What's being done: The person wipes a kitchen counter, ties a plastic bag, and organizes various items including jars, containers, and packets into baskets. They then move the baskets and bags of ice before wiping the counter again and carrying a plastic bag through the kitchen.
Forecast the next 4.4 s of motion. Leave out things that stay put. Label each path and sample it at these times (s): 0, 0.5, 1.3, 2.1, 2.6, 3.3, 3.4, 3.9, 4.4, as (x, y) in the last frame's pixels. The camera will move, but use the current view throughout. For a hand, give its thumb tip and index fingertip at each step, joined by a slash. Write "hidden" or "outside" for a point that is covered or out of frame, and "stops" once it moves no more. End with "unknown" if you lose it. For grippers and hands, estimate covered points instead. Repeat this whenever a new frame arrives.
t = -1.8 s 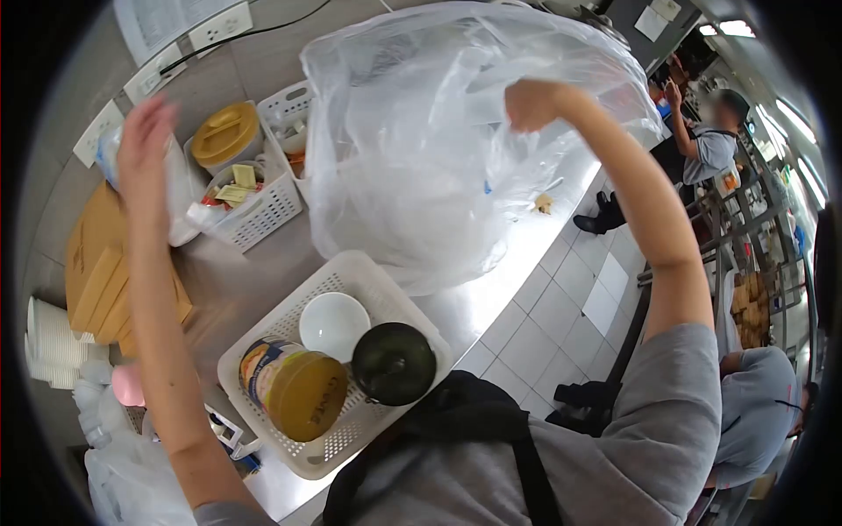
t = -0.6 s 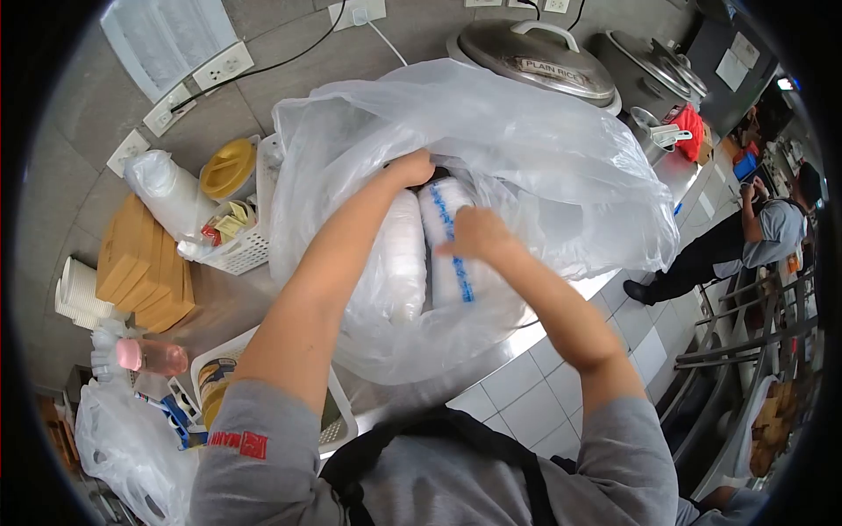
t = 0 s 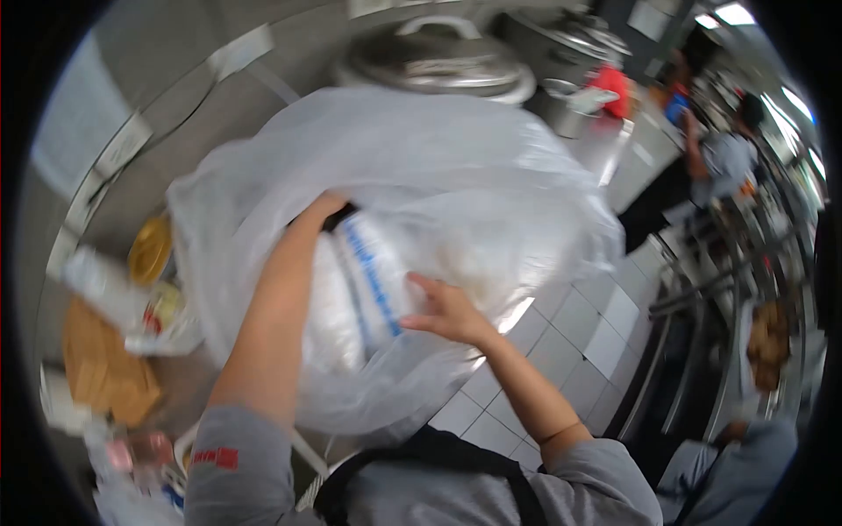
sleeve of plastic containers with blue lettering: (375, 276) (390, 265) hidden (98, 339) stops
sleeve of white plastic containers: (331, 309) (331, 309) (331, 309) (331, 309) (331, 309) (349, 292) (363, 281) (366, 281) (278, 349)
left hand: (346, 199)/(332, 186) (356, 195)/(344, 189) (75, 386)/(91, 370) (102, 366)/(118, 345) (91, 344)/(104, 335) (329, 245)/(321, 238) (316, 223)/(311, 222) (311, 197)/(320, 202) (150, 340)/(190, 322)
right hand: (403, 328)/(413, 273) (418, 306)/(435, 276) unknown

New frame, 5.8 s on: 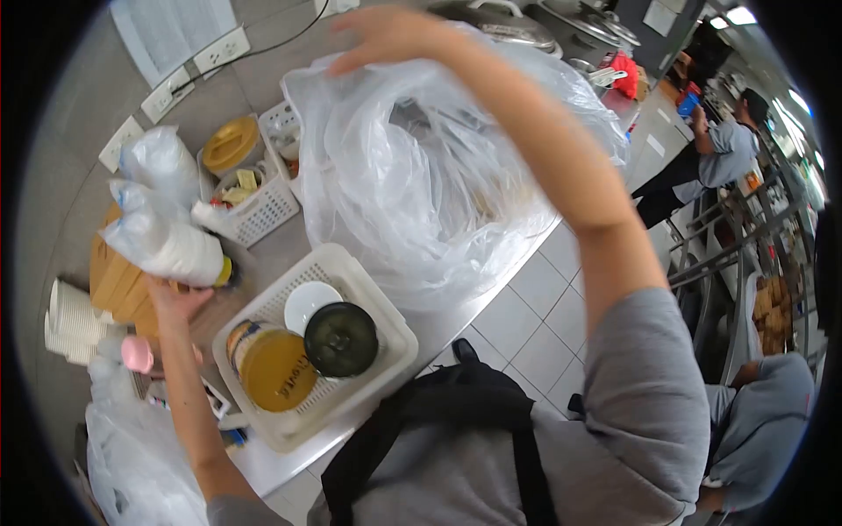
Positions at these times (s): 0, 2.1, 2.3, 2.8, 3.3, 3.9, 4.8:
large clear plastic bag: (428, 171) hidden (191, 79) (95, 357) (58, 269) (211, 364) hidden
filled white plastic bag: (138, 460) (138, 460) (138, 460) (138, 460) (164, 499) (133, 468) (156, 479)

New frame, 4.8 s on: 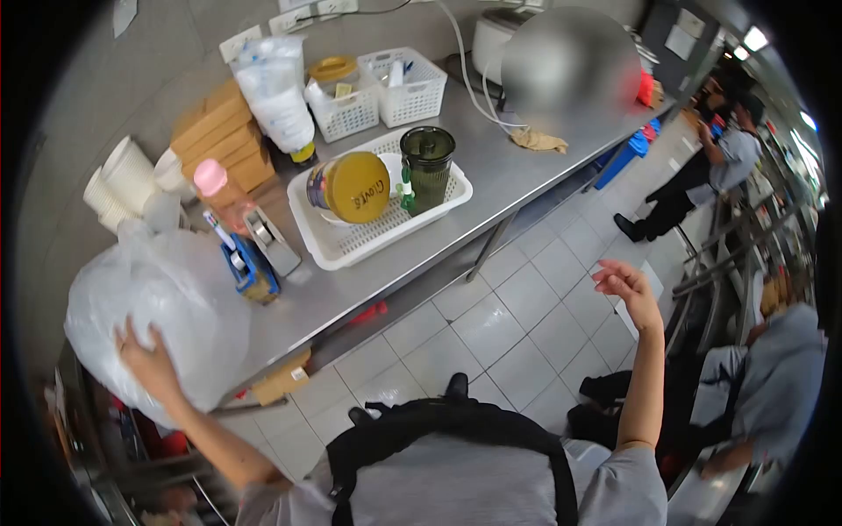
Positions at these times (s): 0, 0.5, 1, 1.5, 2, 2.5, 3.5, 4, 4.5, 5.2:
filled white plastic bag: (155, 322) (162, 301) stops
white tray basket with jar, bowl and tumbler: (379, 195) (376, 198) (371, 203) (378, 164) stops
white basket with utensils: (405, 87) (405, 87) (402, 80) (388, 74) stops
tan cleaning rag: (538, 139) (538, 139) (538, 139) (538, 139) (538, 139) (555, 146) (476, 78) (575, 123) (636, 115) (599, 115)
black power bank with white cable: (510, 93) (510, 93) (510, 93) (510, 93) (510, 93) (510, 93) (490, 103) (499, 99) (491, 97) hidden
left hand: (151, 327)/(131, 313) (324, 239)/(297, 220) (312, 231)/(293, 214) (429, 208)/(378, 211) (415, 193)/(377, 193) (518, 99)/(503, 83) (501, 117)/(489, 103) (507, 110)/(497, 101) (493, 109)/(485, 101) (487, 44)/(480, 48)
right hand: (606, 276)/(598, 262) (500, 169)/(493, 162) (431, 91)/(439, 67) (413, 75)/(415, 62) (535, 148)/(532, 144) (568, 147)/(566, 143) (498, 81)/(489, 79) (582, 124)/(577, 118) (639, 115)/(641, 111) (598, 105)/(595, 104)

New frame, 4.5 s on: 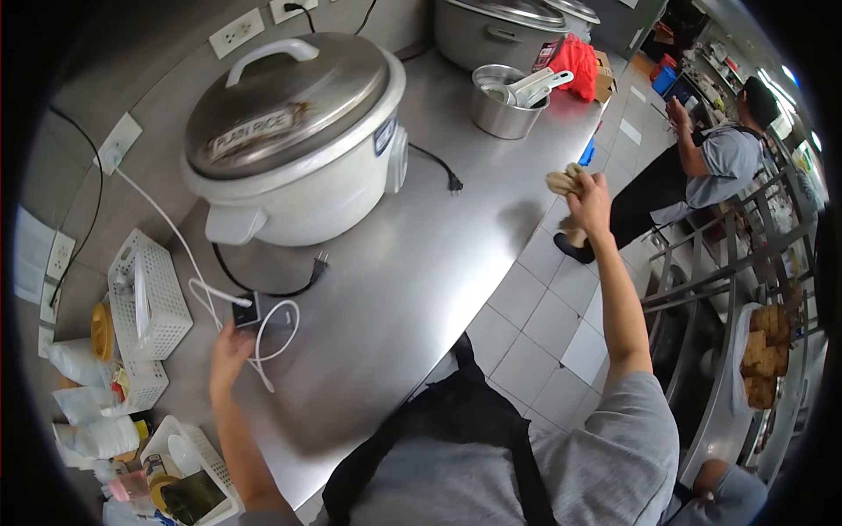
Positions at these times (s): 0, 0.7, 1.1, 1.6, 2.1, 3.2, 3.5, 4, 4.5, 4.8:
tan cleaning rag: (566, 181) (492, 182) (535, 142) (521, 161) stops
white rice cooker labeled Plain Rice: (297, 142) (285, 148) (294, 149) (357, 100) (357, 100) (357, 100) (357, 100) (327, 133) (328, 128) (338, 115)
grey rice cooker: (500, 29) (500, 29) (500, 29) (500, 29) (494, 23) (474, 23) stops
black power cord with plug: (438, 166) (438, 166) (438, 166) (438, 166) (438, 166) (438, 166) (438, 166) (436, 155) (458, 143) (477, 155)
left hand: (251, 343)/(242, 321) (195, 217)/(198, 218) (223, 227)/(224, 234) (497, 45)/(487, 7) (504, 31)/(494, 39) (435, 5)/outside (215, 195)/(185, 215) (263, 221)/(234, 218) (293, 202)/(251, 200) (327, 176)/(281, 175)
right hand: (572, 193)/(576, 180) (482, 179)/(478, 173) (534, 126)/(541, 123) (554, 120)/(551, 119) (569, 29)/(564, 30) (567, 31)/(553, 32) (578, 15)/(567, 8) (463, 199)/(457, 179) (518, 182)/(510, 160) (513, 165)/(506, 149)

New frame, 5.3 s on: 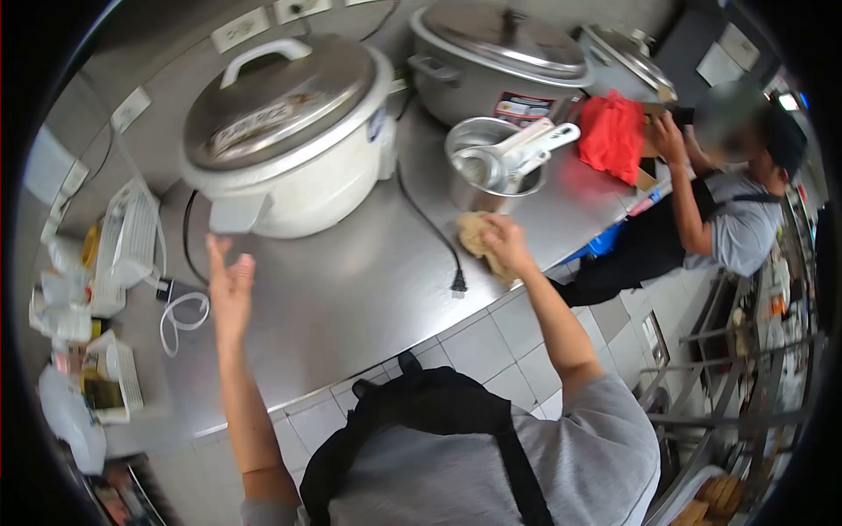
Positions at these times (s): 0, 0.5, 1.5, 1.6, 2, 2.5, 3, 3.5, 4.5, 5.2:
tan cleaning rag: (483, 242) (462, 268) (212, 248) (186, 230) (201, 217) (316, 266) (316, 281) (306, 286) (320, 285) (320, 285)
black power bank with white cable: (174, 291) (174, 291) (174, 291) (174, 291) (174, 291) (174, 291) (174, 291) (174, 291) (174, 291) (197, 312)
left hand: (246, 254)/(210, 236) (246, 455)/(239, 449) (186, 483)/(164, 476) (183, 484)/(161, 478) (117, 455)/(98, 451) (115, 283)/(98, 273) (96, 282)/(88, 294) (107, 272)/(98, 277) (106, 439)/(107, 440) (104, 413)/(102, 411)
right hand: (485, 233)/(486, 217) (454, 258)/(449, 249) (219, 266)/(203, 254) (195, 240)/(182, 232) (200, 230)/(203, 225) (302, 280)/(304, 271) (306, 314)/(305, 283) (279, 295)/(280, 259) (179, 323)/(177, 266) (196, 314)/(205, 296)

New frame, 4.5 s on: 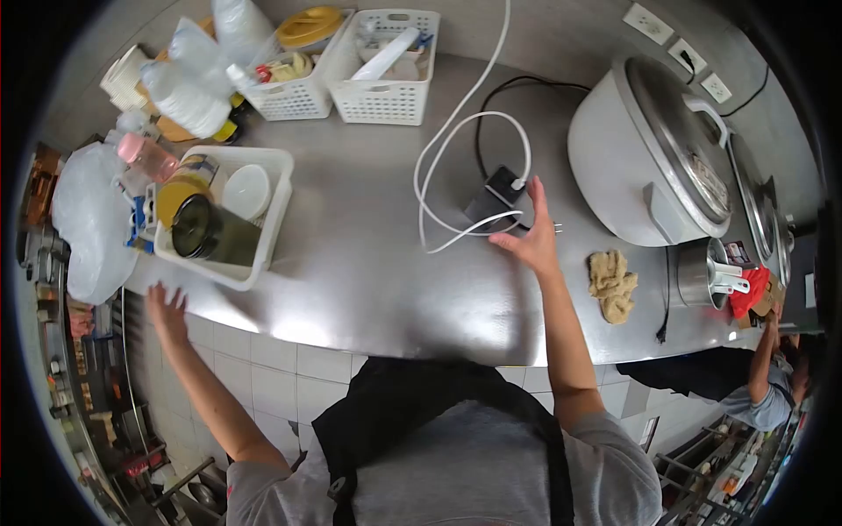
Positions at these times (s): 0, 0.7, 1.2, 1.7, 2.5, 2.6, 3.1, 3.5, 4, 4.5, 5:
white tray basket with jar, bowl and tumbler: (224, 214) (225, 212) (282, 231) (413, 218) (498, 179) (498, 179) (498, 179) (498, 179) (529, 167) (509, 85) (501, 71)
black power bank with white cable: (497, 197) (517, 235) (571, 257) (659, 295) (633, 289) (622, 286) (663, 254) (760, 234) hidden (812, 302) (651, 257)
left hand: (155, 286)/(152, 282) (169, 244)/(163, 239) (211, 263)/(203, 257) (327, 282)/(335, 270) (652, 148)/(634, 86) (660, 115)/(622, 83) (699, 150)/(667, 128) (409, 177)/(360, 143) (479, 215)/(477, 201) (449, 99)/(452, 99) (419, 99)/(408, 102)
right hand: (492, 234)/(540, 178) (515, 237)/(523, 222) (575, 267)/(578, 248) (660, 311)/(664, 278) (618, 305)/(641, 274) (607, 303)/(629, 270) (657, 270)/(679, 244) (767, 263)/(767, 240) unknown

